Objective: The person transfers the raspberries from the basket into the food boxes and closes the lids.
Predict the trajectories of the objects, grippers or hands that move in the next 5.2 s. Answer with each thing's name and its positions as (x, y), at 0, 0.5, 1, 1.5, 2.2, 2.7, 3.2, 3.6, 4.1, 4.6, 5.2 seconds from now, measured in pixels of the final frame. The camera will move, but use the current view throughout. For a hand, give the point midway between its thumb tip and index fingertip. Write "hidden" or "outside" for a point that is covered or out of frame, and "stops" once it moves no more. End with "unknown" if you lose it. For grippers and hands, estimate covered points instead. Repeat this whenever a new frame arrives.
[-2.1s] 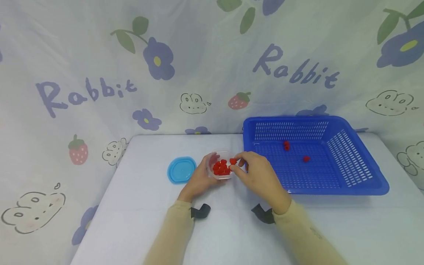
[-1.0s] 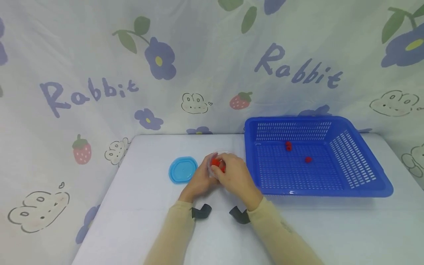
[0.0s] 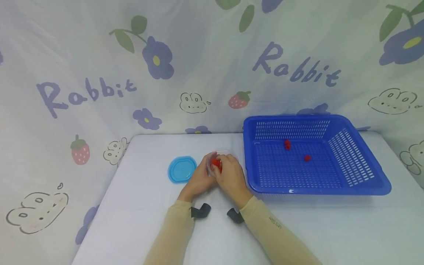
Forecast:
right hand: (209, 163) (210, 164) (209, 164) (203, 165) (205, 162) (210, 159) (219, 153) (230, 145) (247, 135) (262, 125) (277, 118)

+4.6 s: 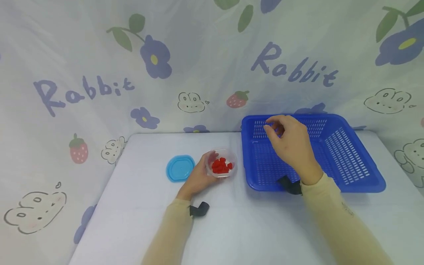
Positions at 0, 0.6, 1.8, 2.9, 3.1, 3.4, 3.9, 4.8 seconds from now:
red raspberry: (305, 157) (305, 157) (305, 157) (304, 158) (304, 157) (304, 158) (304, 157) (294, 149)
right hand: (260, 125) (276, 117) (293, 139) (300, 158) (300, 159) (300, 159) (300, 159) (290, 152)

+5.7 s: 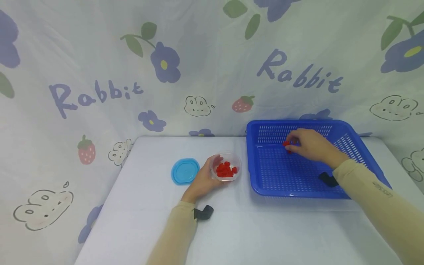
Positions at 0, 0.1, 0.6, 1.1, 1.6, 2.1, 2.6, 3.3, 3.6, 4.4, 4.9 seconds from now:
red raspberry: (286, 144) (285, 143) (277, 141) (263, 140) (249, 144) (239, 153) (230, 158) (228, 160) (227, 165) hidden hidden
right hand: (282, 147) (280, 146) (270, 145) (256, 144) (243, 148) (232, 157) (224, 161) (223, 162) (222, 162) (233, 158) (246, 149)

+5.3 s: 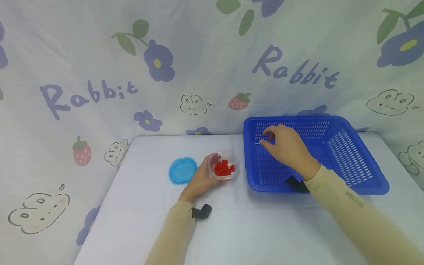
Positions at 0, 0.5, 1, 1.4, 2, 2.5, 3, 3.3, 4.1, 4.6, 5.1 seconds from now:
red raspberry: (287, 144) (287, 144) (287, 144) (287, 144) (286, 144) (280, 138) (273, 133) (262, 141) (228, 158) (220, 160) (220, 163)
right hand: (256, 140) (269, 134) (277, 134) (282, 141) (281, 148) (276, 141) (266, 137) (254, 145) (220, 161) (213, 161) (214, 163)

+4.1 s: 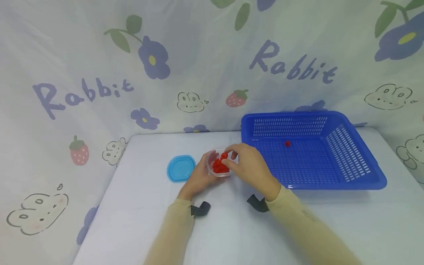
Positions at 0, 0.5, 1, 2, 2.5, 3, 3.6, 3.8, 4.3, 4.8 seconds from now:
right hand: (217, 159) (211, 159) (212, 161) (228, 150) (247, 139) (263, 133) (278, 135) (280, 137) (280, 143) (282, 145)

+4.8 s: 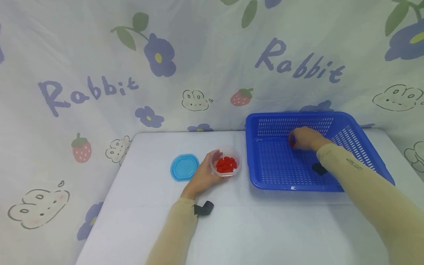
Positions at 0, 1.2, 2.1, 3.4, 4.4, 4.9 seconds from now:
red raspberry: (292, 144) (291, 138) (285, 131) (258, 152) (228, 158) (216, 158)
right hand: (287, 146) (284, 142) (277, 135) (249, 157) (221, 160) (209, 160)

